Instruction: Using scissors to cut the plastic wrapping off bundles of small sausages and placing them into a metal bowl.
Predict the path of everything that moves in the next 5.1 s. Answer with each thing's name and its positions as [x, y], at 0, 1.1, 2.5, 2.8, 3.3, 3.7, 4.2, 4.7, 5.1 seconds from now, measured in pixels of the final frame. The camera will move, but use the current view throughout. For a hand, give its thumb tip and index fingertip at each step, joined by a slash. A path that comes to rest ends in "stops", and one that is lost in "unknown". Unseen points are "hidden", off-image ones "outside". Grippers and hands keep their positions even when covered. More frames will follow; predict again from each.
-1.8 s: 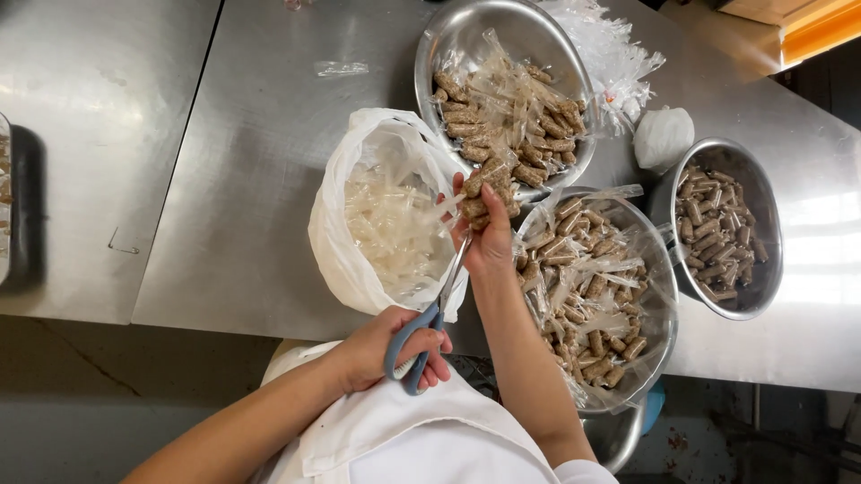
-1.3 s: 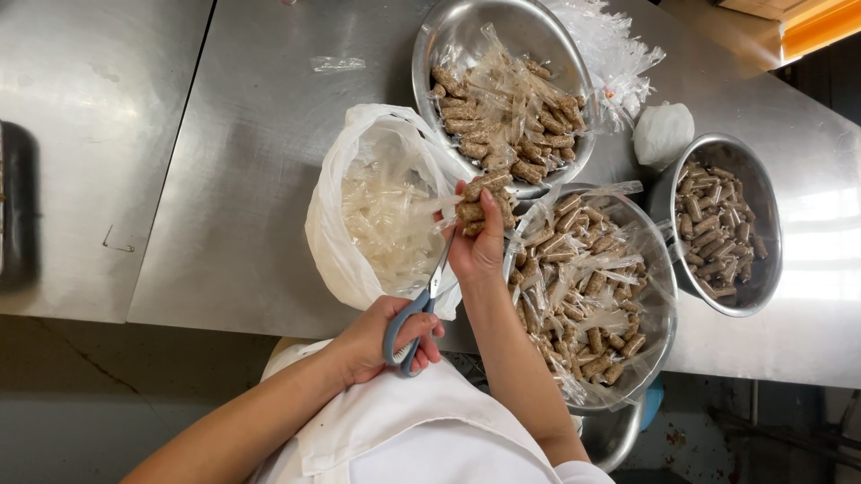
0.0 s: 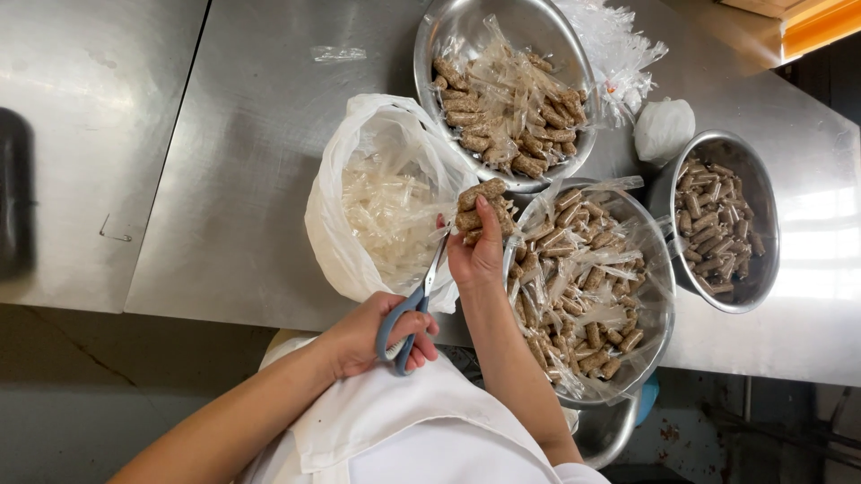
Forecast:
blue-handled scissors: [418, 297] [410, 299] [440, 276] [457, 280] [472, 282] [481, 285] [489, 289] [493, 298] [481, 289]
bunch of small wrapped sausages: hidden hidden hidden hidden hidden [590, 247] [600, 327] [632, 273] [669, 286]
left hand: [431, 321]/[433, 334] [424, 324]/[426, 336] [453, 293]/[449, 306] [468, 297]/[463, 307] [483, 299]/[476, 307] [490, 302]/[485, 309] [499, 309]/[493, 311] [502, 317]/[495, 318] [492, 308]/[485, 308]
right hand: [479, 200]/[480, 199] [469, 215]/[470, 215] [582, 289]/[591, 274] [623, 258]/[614, 249] [546, 249]/[536, 228] [593, 268]/[580, 248] [604, 350]/[602, 329] [629, 284]/[634, 277] [655, 281]/[669, 287]

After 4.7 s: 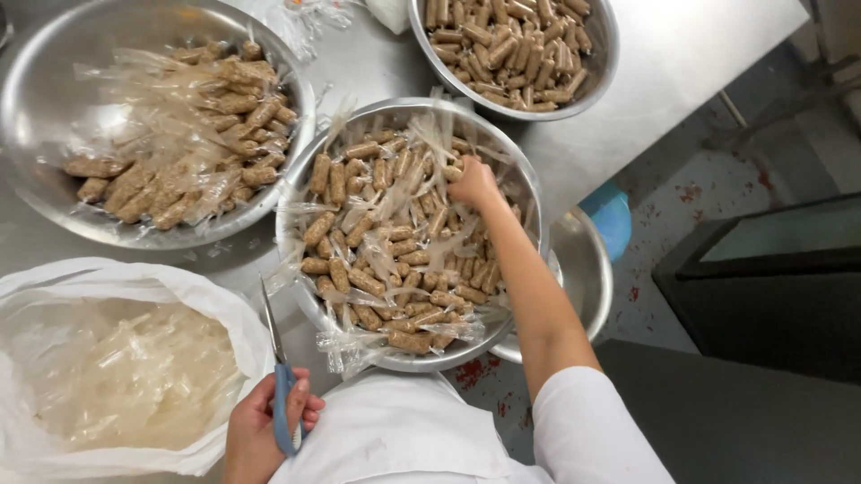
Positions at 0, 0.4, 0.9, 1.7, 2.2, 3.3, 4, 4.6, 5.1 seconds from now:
blue-handled scissors: [282, 370] [267, 370] [275, 377] outside outside [155, 480] outside [162, 469] [154, 471]
bunch of small wrapped sausages: [456, 173] [500, 153] [481, 161] [166, 343] [188, 358] [192, 366] [156, 301] [185, 302] [210, 290]
left hand: [303, 381]/[309, 378] [290, 379]/[296, 375] [289, 373]/[289, 366] outside outside outside outside [184, 483]/outside outside
right hand: [460, 187]/[463, 173] [484, 160]/[503, 152] [464, 194]/[463, 156] [178, 381]/[150, 350] [204, 383]/[172, 361] [215, 383]/[192, 366] [131, 305]/[138, 284] [161, 305]/[162, 283] [188, 291]/[199, 273]

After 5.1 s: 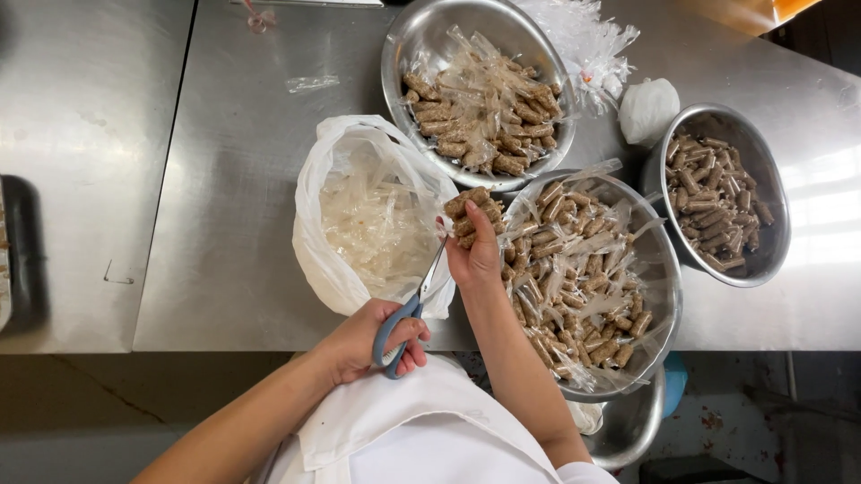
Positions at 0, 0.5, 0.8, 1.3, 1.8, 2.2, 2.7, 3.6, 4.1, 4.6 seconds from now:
blue-handled scissors: [413, 302] [407, 298] [407, 297] [399, 306] [383, 307] [389, 309] [360, 311] [399, 288] [448, 289] [445, 294]
bunch of small wrapped sausages: [474, 216] [471, 220] [467, 222] [458, 232] [447, 236] [461, 247] [426, 248] hidden hidden hidden
bunch of small wrapped sausages: hidden hidden hidden hidden hidden hidden hidden hidden [661, 279] [658, 228]
left hand: [427, 325]/[428, 339] [420, 318]/[422, 330] [419, 325]/[419, 331] [410, 326]/[412, 337] [394, 322]/[396, 339] [392, 331]/[395, 342] [362, 332]/[368, 338] [407, 306]/[407, 315] [456, 308]/[456, 313] [457, 312]/[456, 316]
right hand: [468, 207]/[470, 201] [467, 207]/[468, 202] [462, 205]/[463, 205] [454, 213]/[456, 220] [424, 233]/[443, 238] [452, 237]/[454, 237] [424, 235]/[424, 236] [633, 317]/[629, 319] [656, 281]/[648, 277] [647, 237]/[646, 222]

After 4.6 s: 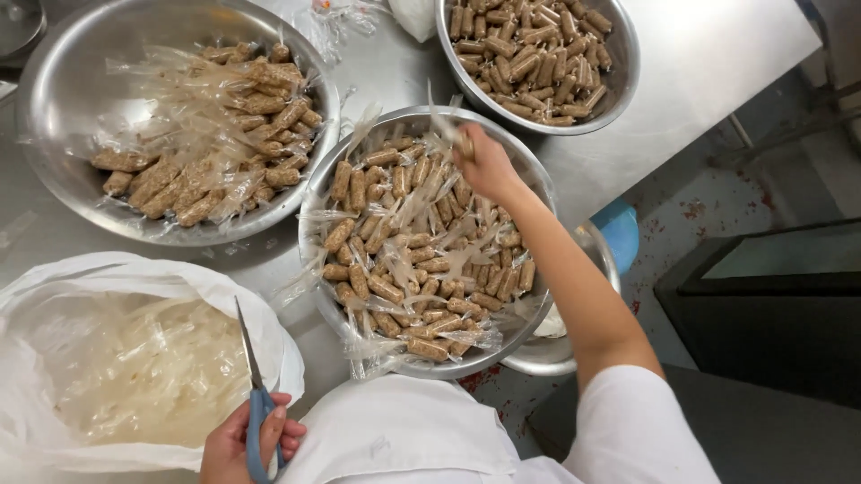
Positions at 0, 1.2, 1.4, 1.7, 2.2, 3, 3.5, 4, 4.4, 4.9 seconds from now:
blue-handled scissors: [260, 394] [270, 383] [252, 404] [241, 444] [194, 472] outside outside outside outside outside
bunch of small wrapped sausages: [461, 142] [361, 232] [355, 240] [310, 241] [207, 348] [193, 368] [185, 378] [217, 355] [203, 369] [151, 288]
left hand: [285, 403]/[293, 401] [291, 398]/[296, 390] [276, 418]/[283, 412] [257, 475]/[253, 471] outside outside outside outside outside outside
right hand: [455, 161]/[448, 142] [383, 225]/[359, 222] [382, 236]/[358, 234] [299, 276]/[296, 235] [226, 377]/[201, 347] [213, 397]/[197, 374] [208, 411]/[191, 390] [238, 373]/[217, 345] [228, 395]/[213, 367] [130, 283]/[139, 269]

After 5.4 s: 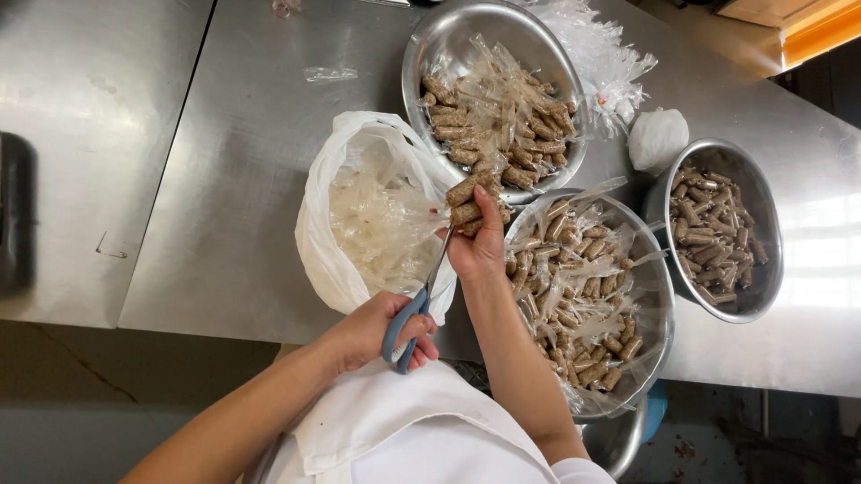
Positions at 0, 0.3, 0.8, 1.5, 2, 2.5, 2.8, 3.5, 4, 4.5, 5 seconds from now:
blue-handled scissors: [420, 298] [417, 311] [411, 298] [400, 310] [382, 300] [421, 296] [430, 288] [437, 285] [431, 286] [445, 293] [446, 316]
bunch of small wrapped sausages: [476, 203] [480, 206] [471, 219] [462, 231] [782, 234] hidden hidden hidden hidden hidden hidden
bunch of small wrapped sausages: hidden hidden hidden hidden hidden hidden hidden [541, 240] [550, 290] [621, 291] [600, 254]
left hand: [434, 323]/[435, 334] [430, 332]/[430, 341] [424, 325]/[423, 331] [409, 332]/[413, 348] [393, 321]/[398, 334] [431, 314]/[434, 327] [441, 306]/[443, 318] [448, 303]/[448, 313] [444, 305]/[445, 314] [455, 313]/[454, 321] [455, 339]/[455, 322]
right hand: [476, 190]/[473, 191] [478, 191]/[478, 192] [472, 207]/[469, 202] [466, 221]/[464, 218] [785, 255]/[744, 247] [583, 242]/[591, 238] [596, 225]/[599, 224] [549, 255]/[538, 241] [557, 300]/[556, 291] [605, 298]/[612, 285] [582, 261]/[602, 247]

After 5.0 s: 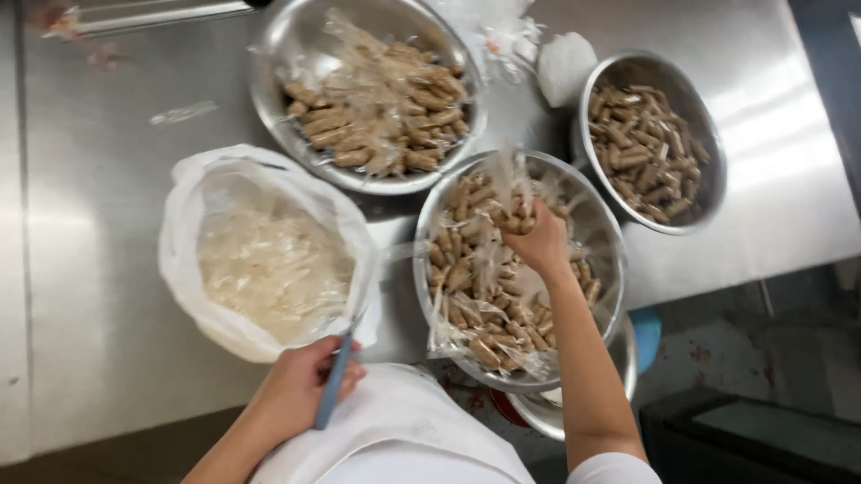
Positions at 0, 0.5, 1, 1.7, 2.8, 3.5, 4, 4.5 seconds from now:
blue-handled scissors: [344, 350] [309, 342] [284, 356] [280, 363] [290, 371] [303, 352] [301, 356] [292, 350]
bunch of small wrapped sausages: [514, 219] [385, 243] [348, 260] [334, 275] [349, 197] [365, 208] [361, 215] [358, 233]
left hand: [357, 373]/[360, 351] [321, 376]/[310, 373] [289, 390]/[277, 392] [283, 399]/[277, 394] [296, 404]/[317, 420] [321, 377]/[327, 385] [318, 383]/[320, 390] [309, 372]/[319, 380]
right hand: [498, 233]/[515, 210] [378, 276]/[374, 238] [353, 281]/[345, 251] [348, 295]/[330, 270] [345, 192]/[340, 177] [357, 198]/[363, 196] [350, 210]/[363, 209] [347, 225]/[356, 221]

